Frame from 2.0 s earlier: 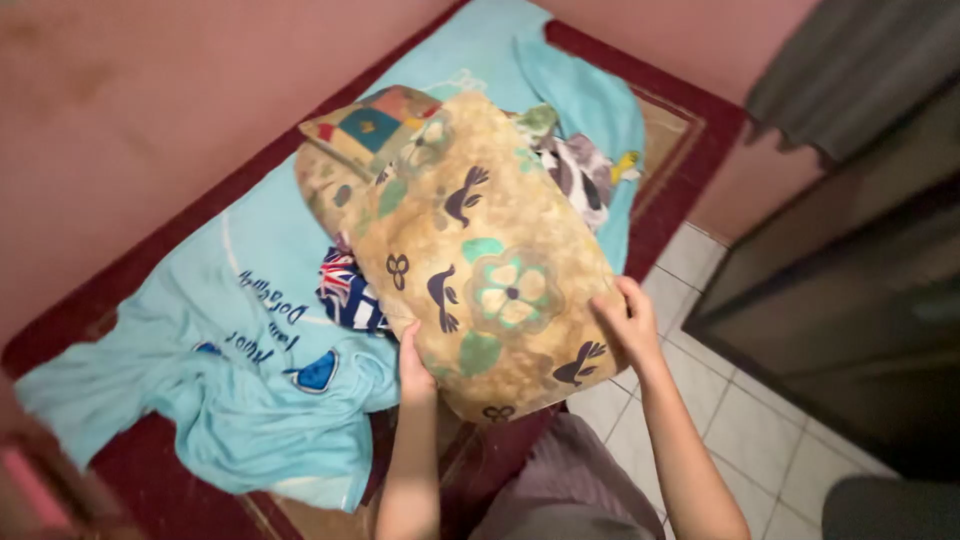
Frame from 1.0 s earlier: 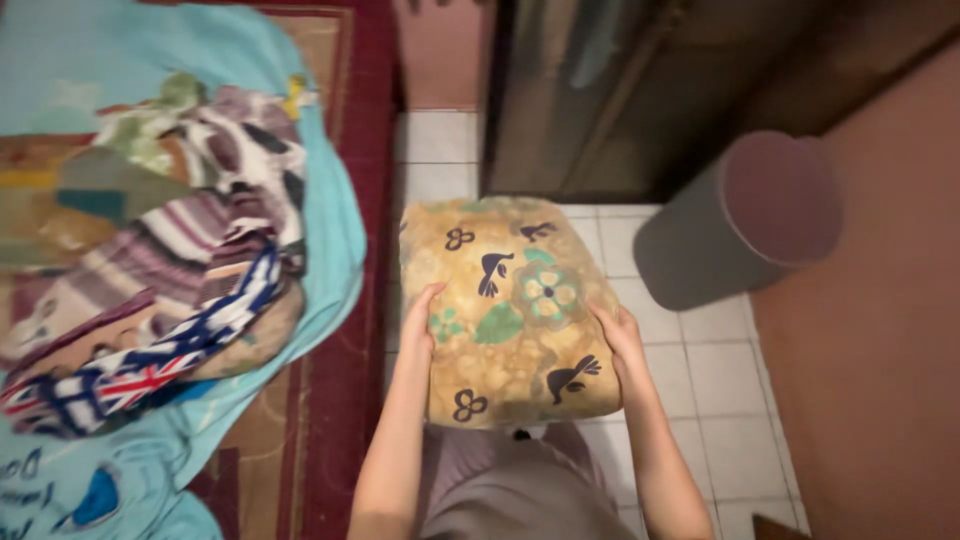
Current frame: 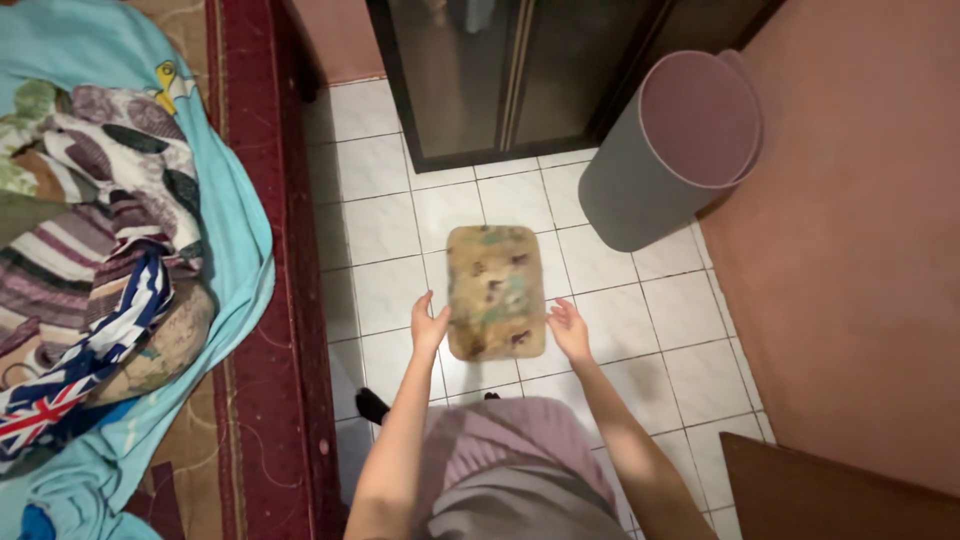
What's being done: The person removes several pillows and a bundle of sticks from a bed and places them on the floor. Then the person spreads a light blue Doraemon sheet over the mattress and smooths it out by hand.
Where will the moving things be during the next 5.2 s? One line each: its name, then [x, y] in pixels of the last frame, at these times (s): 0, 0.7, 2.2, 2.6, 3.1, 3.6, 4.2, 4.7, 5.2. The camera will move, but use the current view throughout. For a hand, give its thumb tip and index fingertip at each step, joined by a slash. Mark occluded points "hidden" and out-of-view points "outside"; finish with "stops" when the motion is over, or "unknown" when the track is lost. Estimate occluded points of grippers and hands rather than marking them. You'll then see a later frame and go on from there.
patchwork teddy bear pillow: [27, 222] [27, 222] [27, 222] [27, 222] [27, 222] [27, 222] [27, 222] [27, 222] [26, 264]
blue Union Jack cloth: [90, 360] [90, 360] [90, 360] [167, 361] [172, 368] [166, 356] [93, 150] [135, 219] [112, 221]
purple and white striped blanket: [98, 218] [98, 218] [98, 218] [98, 218] [98, 218] [96, 213] [69, 102] [94, 135] [84, 154]
left hand: [448, 305]/[430, 290] [426, 305]/[416, 287] [122, 381]/[100, 391] [86, 362]/[45, 384] [90, 350]/[42, 424] [96, 309]/[72, 311] [83, 345]/[77, 360] [109, 326]/[93, 331] [112, 273]/[129, 292]
right hand: [549, 317]/[558, 296] [464, 301]/[460, 283] [118, 358]/[97, 335] [86, 350]/[60, 317] [112, 355]/[53, 322] [53, 340]/[2, 298] [59, 119]/[57, 71] [93, 222]/[52, 172] [98, 263]/[55, 243]

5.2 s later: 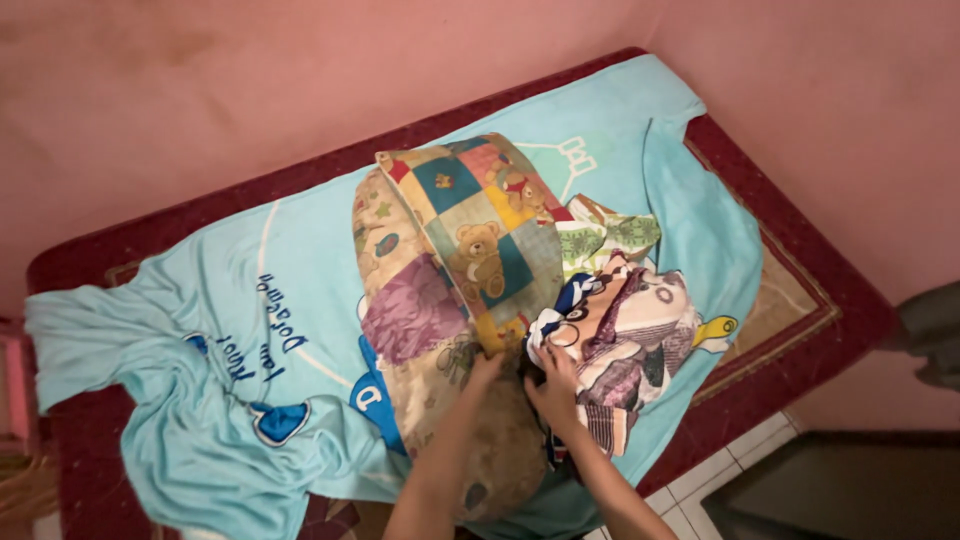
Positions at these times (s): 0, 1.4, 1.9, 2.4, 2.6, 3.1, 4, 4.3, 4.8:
patchwork teddy bear pillow: [483, 233] [396, 410] [435, 519] outside outside outside outside stops
left hand: [508, 345]/[492, 350] outside/[255, 502] outside/[323, 507] outside outside outside outside outside outside
right hand: [526, 379]/[533, 346] [454, 451]/[466, 430] outside outside outside outside outside outside outside

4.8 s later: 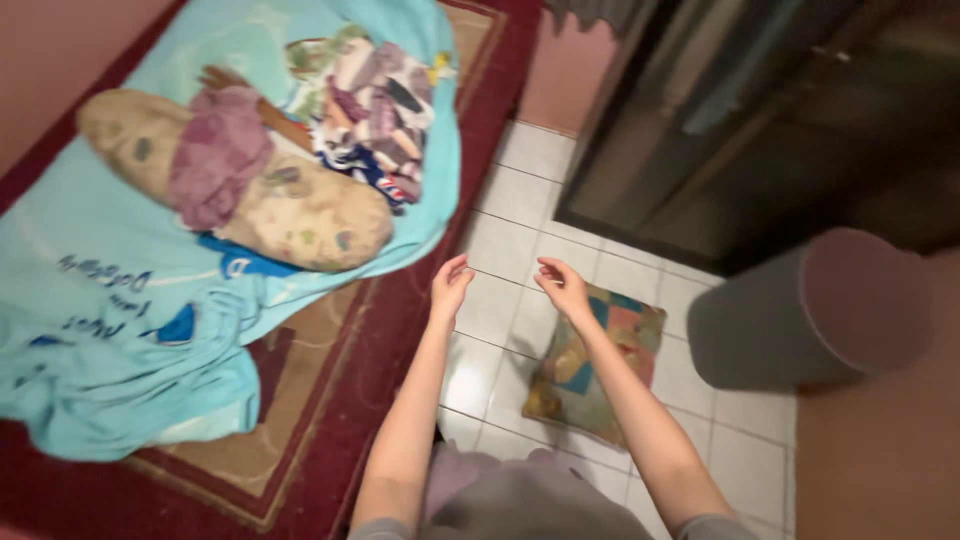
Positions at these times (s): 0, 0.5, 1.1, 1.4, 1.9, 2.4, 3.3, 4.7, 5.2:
long beige bolster: [247, 183] [247, 183] [247, 183] [256, 193] [261, 194] [299, 225] [339, 275] [634, 369] [653, 345]
left hand: [474, 272]/[463, 253] [337, 268]/[329, 257] [312, 258]/[307, 260] [312, 245]/[305, 251] [236, 198]/[259, 228] [297, 222]/[289, 243] [271, 253]/[307, 256] [622, 351]/[624, 352] [650, 338]/[616, 290]
right hand: [536, 276]/[540, 258] [394, 251]/[392, 234] [346, 263]/[324, 227] [356, 258]/[324, 223] [350, 208]/[339, 198] [412, 243]/[391, 226] [356, 248]/[365, 239] [716, 424]/[728, 412] [732, 391]/[763, 386]

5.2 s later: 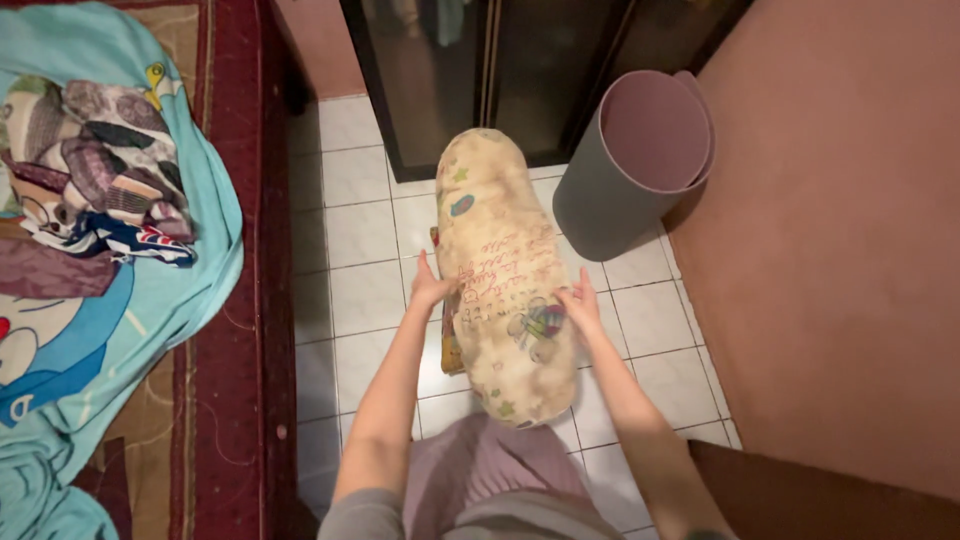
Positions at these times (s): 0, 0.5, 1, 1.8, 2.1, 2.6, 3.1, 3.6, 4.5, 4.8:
long beige bolster: [502, 273] [481, 298] stops
blue Union Jack cloth: [120, 237] [120, 237] [120, 237] [120, 237] [120, 237] [120, 237] [120, 237] [120, 237] [130, 221] [163, 219]
purple and white striped blanket: [108, 153] [108, 153] [108, 153] [108, 153] [108, 153] [108, 153] [108, 153] [108, 153] [162, 160] [168, 135]
mauve cloth: [53, 270] [53, 270] [53, 270] [53, 270] [53, 270] [53, 270] [53, 270] [53, 270] [53, 270] [30, 281]
left hand: [468, 278]/[424, 248] [471, 297]/[460, 283] [451, 296]/[446, 282] [320, 307]/[308, 292] [235, 328]/[222, 315] [127, 353]/[114, 342] [88, 329]/[80, 325] [85, 278]/[80, 280] [94, 197]/[87, 202] [91, 272]/[42, 308]
right hand: [552, 290]/[580, 270] [527, 301]/[538, 290] [504, 302]/[510, 288] [379, 289]/[376, 274] [283, 307]/[279, 290] [164, 320]/[162, 299] [137, 247]/[129, 234] [99, 218]/[83, 204] [163, 170]/[185, 160] [177, 141]/[197, 121]

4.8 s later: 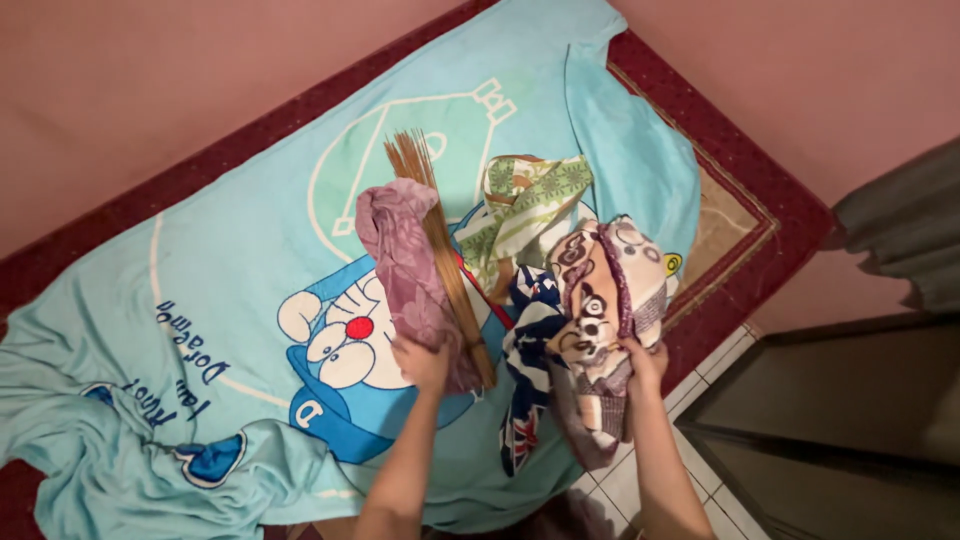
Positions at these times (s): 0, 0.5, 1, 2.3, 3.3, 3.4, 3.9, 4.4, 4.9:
blue Union Jack cloth: [528, 360] [528, 374] [510, 377] [508, 429] outside outside outside outside outside
purple and white striped blanket: [612, 315] [606, 307] [606, 307] [583, 329] outside outside outside outside outside
mauve cloth: [408, 270] [413, 252] [414, 263] [432, 275] [446, 425] [463, 445] outside outside outside
green and white patterned cloth: [528, 207] [528, 207] [528, 207] [490, 269] [535, 417] [531, 414] hidden hidden hidden
left hand: [446, 341]/[395, 330] [464, 304]/[458, 295] [471, 332]/[462, 320] [487, 383]/[492, 383] outside outside outside outside outside
right hand: [615, 338]/[645, 331] [512, 347]/[493, 317] [511, 329]/[510, 313] [570, 374]/[595, 370] outside outside outside outside outside

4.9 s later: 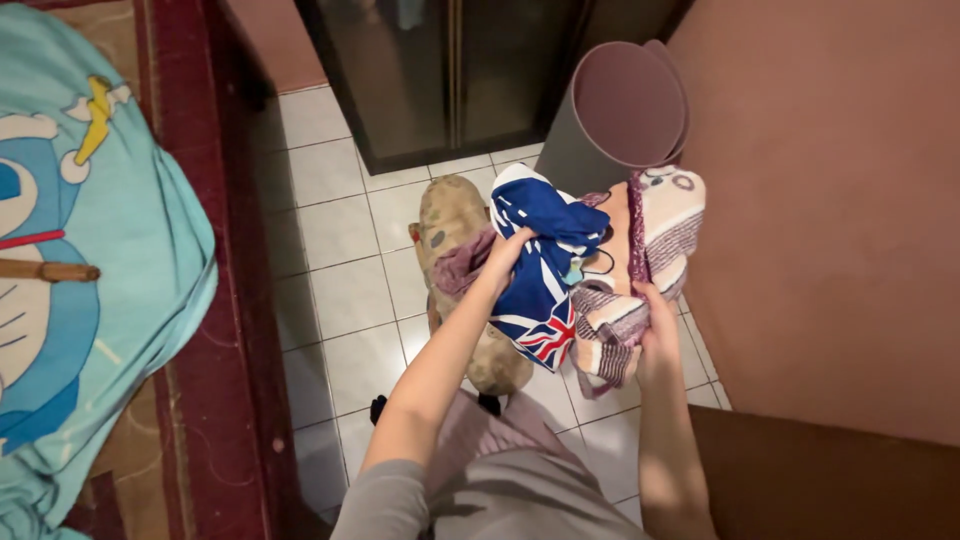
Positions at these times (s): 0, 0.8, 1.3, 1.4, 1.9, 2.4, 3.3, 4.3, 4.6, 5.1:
blue Union Jack cloth: [540, 267] [479, 321] [479, 321] [479, 321] [479, 321] [479, 321] [479, 321] hidden hidden hidden
purple and white striped blanket: [630, 267] [568, 288] [568, 288] [568, 288] [568, 288] [568, 288] [568, 288] hidden hidden hidden
bundle of brown sticks: [38, 270] [38, 270] [38, 270] [38, 270] [38, 270] [38, 270] [38, 270] [46, 277] [44, 287] [40, 299]
left hand: [549, 226]/[533, 216] [492, 257]/[467, 246] [498, 263]/[488, 255] [496, 263]/[487, 254] [455, 266]/[449, 258] [305, 301]/[299, 291] [127, 404]/[125, 400] [114, 270]/[124, 278] [115, 262]/[92, 294] [96, 282]/[100, 288]
right hand: [618, 266]/[645, 275] [593, 273]/[617, 263] [546, 300]/[549, 288] [538, 299]/[540, 287] [479, 279]/[478, 255] [340, 295]/[331, 271] [143, 381]/[124, 365] [110, 231]/[104, 225] [125, 218]/[122, 212] [144, 209]/[142, 207]

